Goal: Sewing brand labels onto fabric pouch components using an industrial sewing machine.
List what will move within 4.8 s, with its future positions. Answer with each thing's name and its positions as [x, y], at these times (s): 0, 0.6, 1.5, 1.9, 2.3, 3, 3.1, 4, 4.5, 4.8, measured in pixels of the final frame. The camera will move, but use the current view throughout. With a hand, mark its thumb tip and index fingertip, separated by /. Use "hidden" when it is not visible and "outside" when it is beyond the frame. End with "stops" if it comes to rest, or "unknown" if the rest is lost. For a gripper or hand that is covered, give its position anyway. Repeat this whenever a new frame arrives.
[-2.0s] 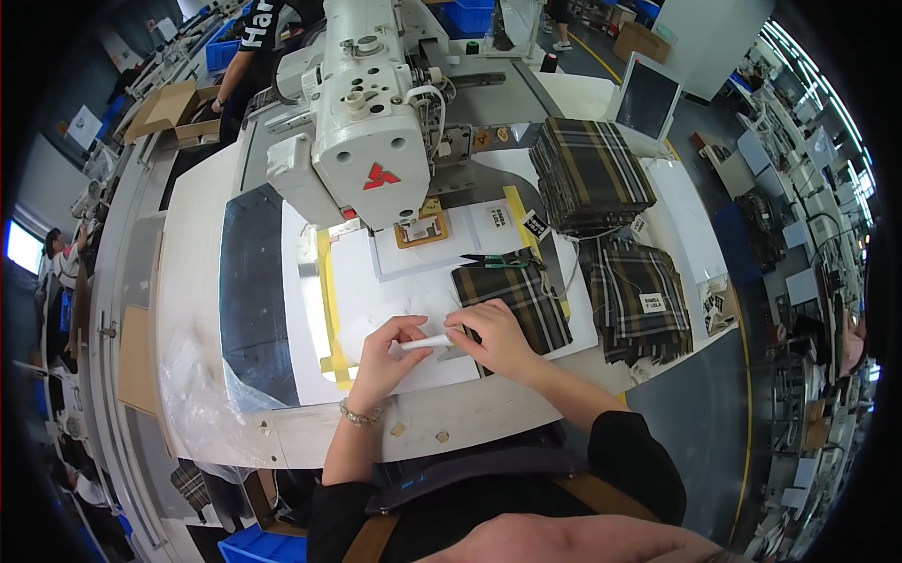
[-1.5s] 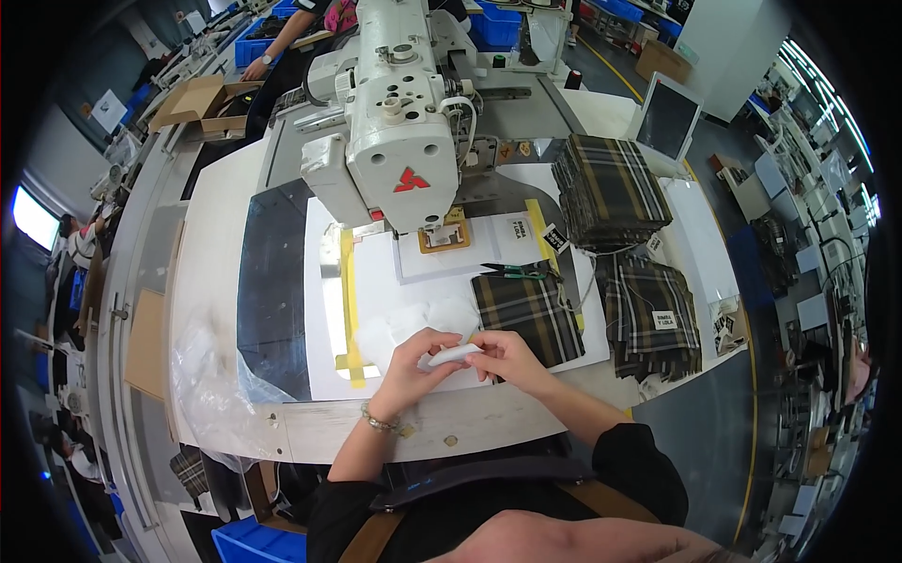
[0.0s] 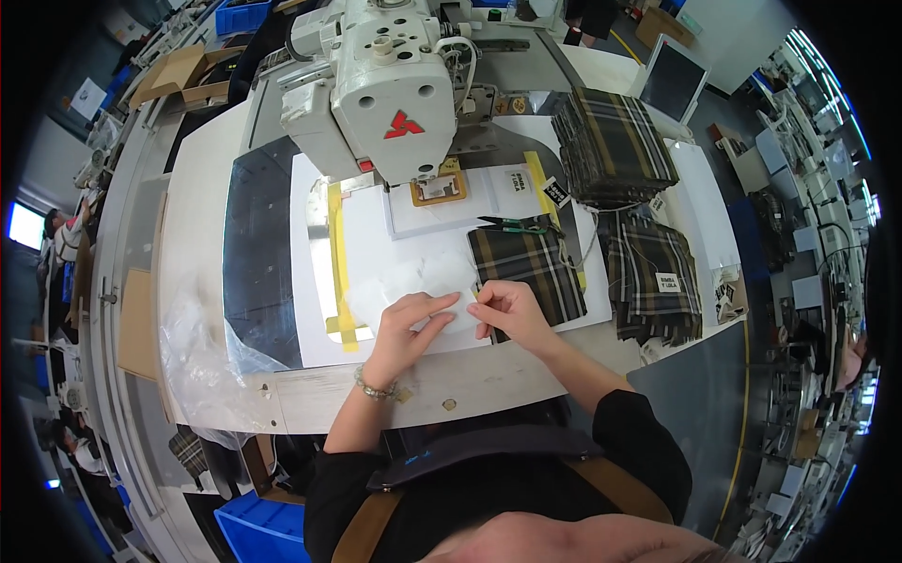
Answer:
white square backing sheet: [454, 308] [447, 308] [461, 305] [466, 304] [464, 304] [452, 317] [451, 317] [437, 297] [440, 240] [437, 218]
left hand: [449, 318]/[452, 290] [438, 312]/[434, 282] [446, 327]/[435, 272] [449, 332]/[435, 269] [449, 330]/[436, 269] [442, 312]/[436, 276] [440, 310]/[436, 276] [407, 284]/[396, 261] [411, 248]/[407, 228] [430, 231]/[427, 213]
right hand: [469, 308]/[477, 314] [470, 314]/[468, 317] [469, 308]/[466, 315] [471, 306]/[465, 315] [471, 308]/[464, 316] [461, 327]/[452, 292] [459, 327]/[451, 293] [459, 318]/[449, 269] [441, 259]/[439, 217] [442, 230]/[442, 227]

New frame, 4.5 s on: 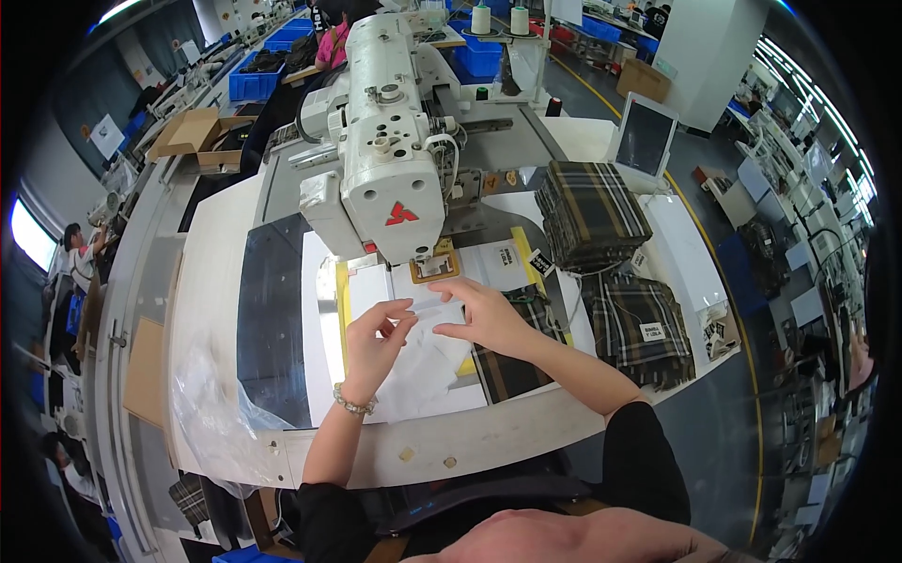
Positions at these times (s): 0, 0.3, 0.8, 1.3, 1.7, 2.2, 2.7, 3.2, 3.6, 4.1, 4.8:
white square backing sheet: [437, 312] [434, 293] [431, 290] [438, 297] [435, 297] [435, 295] [437, 291] [439, 289] [436, 285] [434, 286] hidden
left hand: [412, 320]/[408, 302] [428, 305]/[425, 289] [421, 298]/[423, 294] [413, 300]/[417, 295] [411, 301]/[415, 295] [416, 306]/[421, 301] [430, 317]/[434, 309] [430, 322]/[433, 299] [429, 315]/[430, 294] [430, 315]/[431, 298] [467, 332]/[449, 269]
right hand: [438, 330]/[435, 292] [438, 303]/[438, 301] [443, 295]/[442, 293] [476, 304]/[479, 285] [494, 312]/[491, 293] [447, 305]/[448, 297] [459, 305]/[459, 303] [449, 331]/[445, 308] [445, 331]/[443, 303] stops

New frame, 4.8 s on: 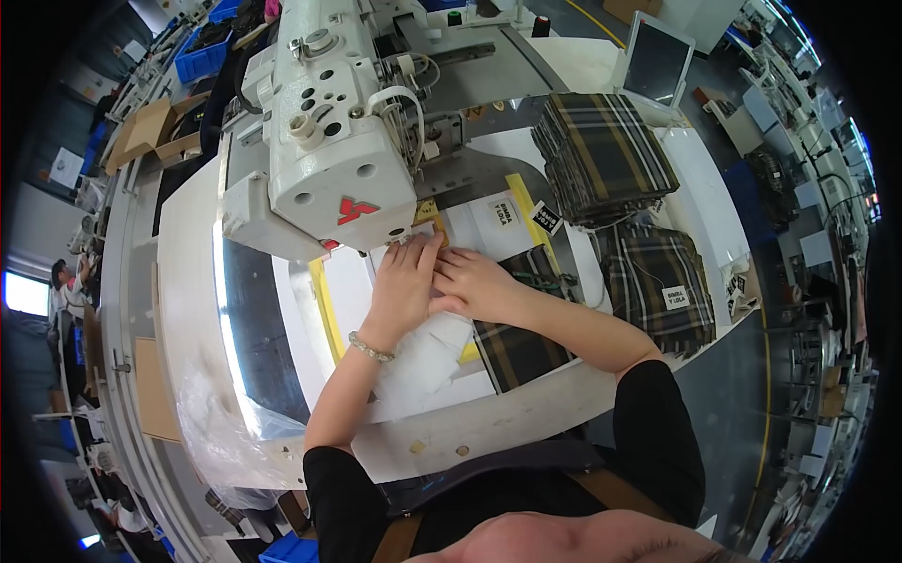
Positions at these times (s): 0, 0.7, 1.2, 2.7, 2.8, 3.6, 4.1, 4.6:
green thread snips: hidden hidden hidden [565, 278] [574, 277] [593, 294] stops
plaid fabric piece: [526, 336] [526, 336] [526, 336] [526, 336] [526, 336] [526, 336] [529, 316] [525, 316]
left hand: [466, 308]/[436, 235] [467, 309]/[436, 234] [472, 305]/[438, 227] [527, 365]/[522, 357] [527, 362]/[521, 356] [509, 335]/[520, 325] [517, 349]/[519, 329] [489, 325]/[486, 324]
right hand: [442, 303]/[429, 270] [447, 301]/[431, 275] [446, 296]/[433, 275] [560, 287]/[568, 269] [568, 288]/[577, 272] [570, 316]/[569, 264] [566, 325]/[561, 324] [569, 322]/[561, 320]

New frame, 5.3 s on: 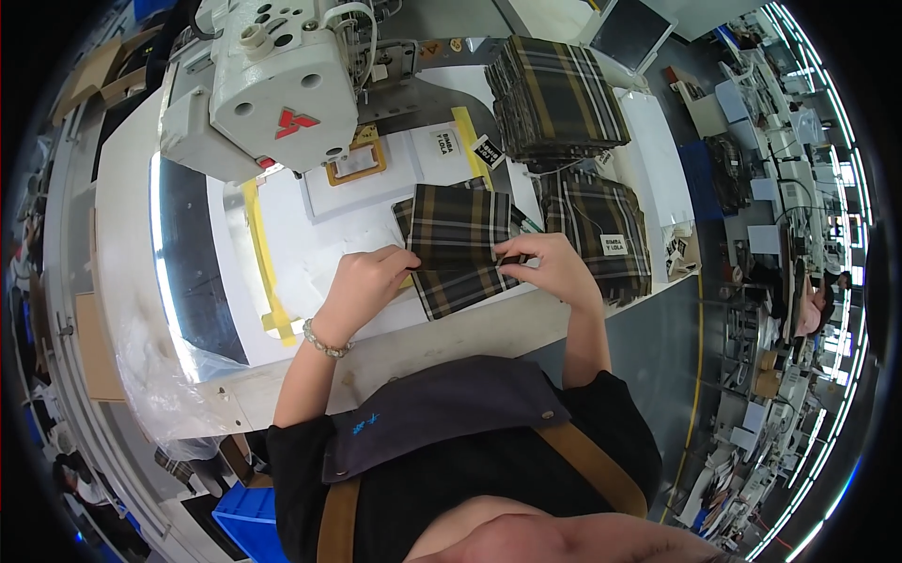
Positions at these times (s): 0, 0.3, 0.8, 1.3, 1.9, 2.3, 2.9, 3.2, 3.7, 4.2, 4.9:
plaid fabric piece: [459, 229] [453, 227] [447, 185] [429, 160] [371, 164] [357, 163] [356, 166] [353, 166] [351, 168] stops
left hand: [409, 272]/[409, 266] [392, 271]/[395, 266] [378, 227]/[380, 221] [368, 205]/[369, 203] [327, 217]/[332, 208] [318, 214]/[324, 203] [316, 227]/[326, 208] [341, 232]/[342, 212] [362, 235]/[345, 200] [360, 238]/[343, 206] [357, 237]/[343, 209]
right hand: [504, 270]/[503, 255] [491, 277]/[499, 269] [479, 241]/[486, 235] [465, 198]/[473, 192] [426, 176]/[413, 168] [420, 167]/[403, 159] [422, 178]/[395, 165] [415, 174]/[395, 168] [420, 175]/[395, 168] [424, 197]/[406, 185] [422, 207]/[404, 187]

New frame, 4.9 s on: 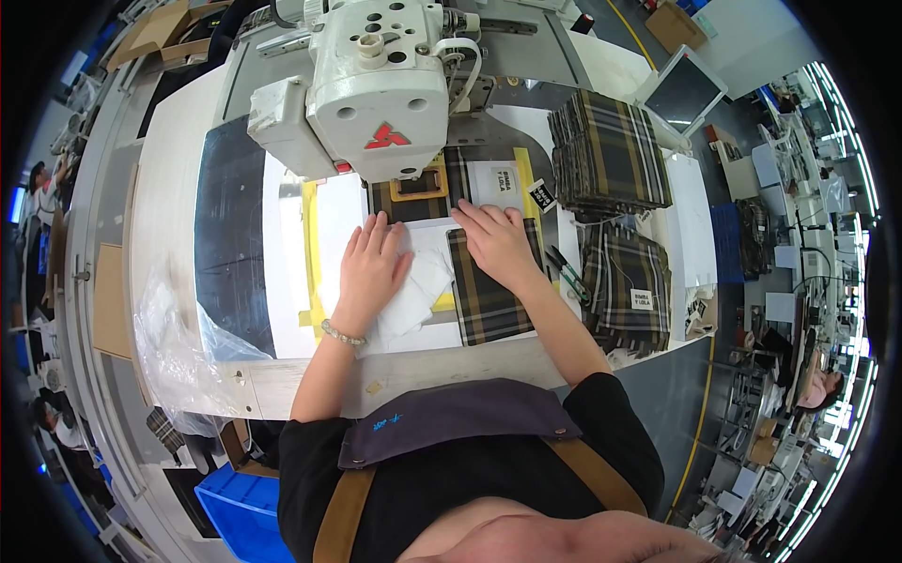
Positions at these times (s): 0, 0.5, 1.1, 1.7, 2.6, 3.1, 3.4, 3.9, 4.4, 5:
plaid fabric piece: [417, 186] [417, 186] [417, 186] [417, 186] [417, 186] [417, 186] [417, 186] [411, 194] [404, 202] [402, 204]
white brand label: [505, 180] [505, 180] [504, 184] [452, 209] [410, 201] [414, 187] [414, 187] [416, 186] [409, 189] [409, 189]
left hand: [406, 253]/[397, 224] [405, 254]/[397, 227] [402, 253]/[396, 228] [418, 256]/[417, 222] [397, 212]/[399, 200] [401, 221]/[404, 205] [411, 228]/[415, 210] [420, 236]/[422, 206] [411, 231]/[392, 188] [410, 230]/[382, 183]
right hand: [471, 236]/[458, 214] [472, 234]/[463, 214] [487, 203]/[499, 179] [468, 216]/[466, 208] [429, 202]/[420, 197] [437, 196]/[429, 189] [436, 199]/[427, 191] [436, 205]/[428, 197] [430, 212]/[418, 197] [429, 208]/[413, 195]

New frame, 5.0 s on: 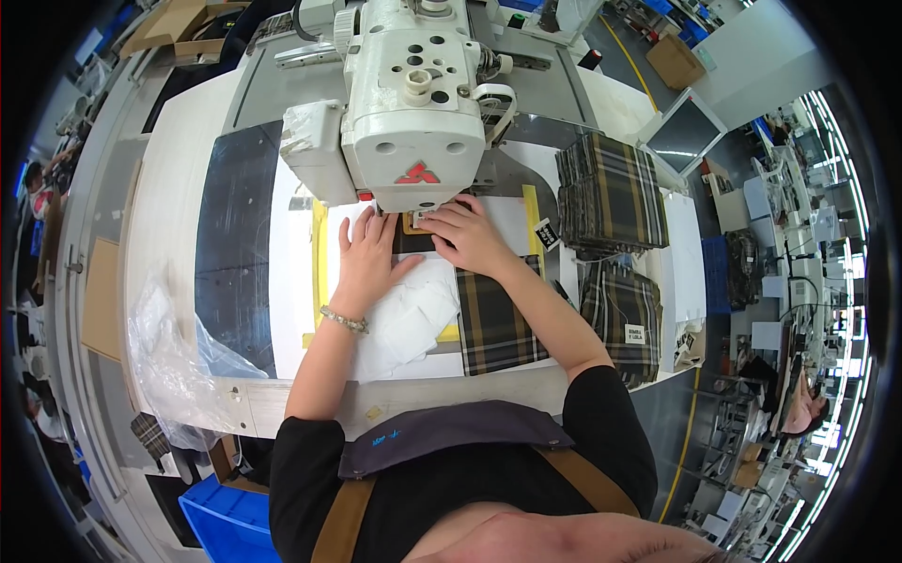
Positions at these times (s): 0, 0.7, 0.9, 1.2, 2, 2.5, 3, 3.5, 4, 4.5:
left hand: [416, 258]/[392, 210] [418, 254]/[392, 210] [417, 254]/[391, 210] [416, 253]/[391, 208] [411, 252]/[387, 208] [409, 242]/[384, 202] [409, 242]/[382, 199] [387, 257]/[370, 211] [409, 252]/[408, 224] [402, 251]/[409, 227]
right hand: [435, 238]/[421, 225] [438, 234]/[426, 223] [437, 233]/[424, 223] [436, 233]/[423, 223] [434, 234]/[422, 223] [434, 222]/[421, 211] [442, 226]/[430, 216] [451, 236]/[440, 226] [446, 229]/[438, 223] [439, 238]/[423, 223]

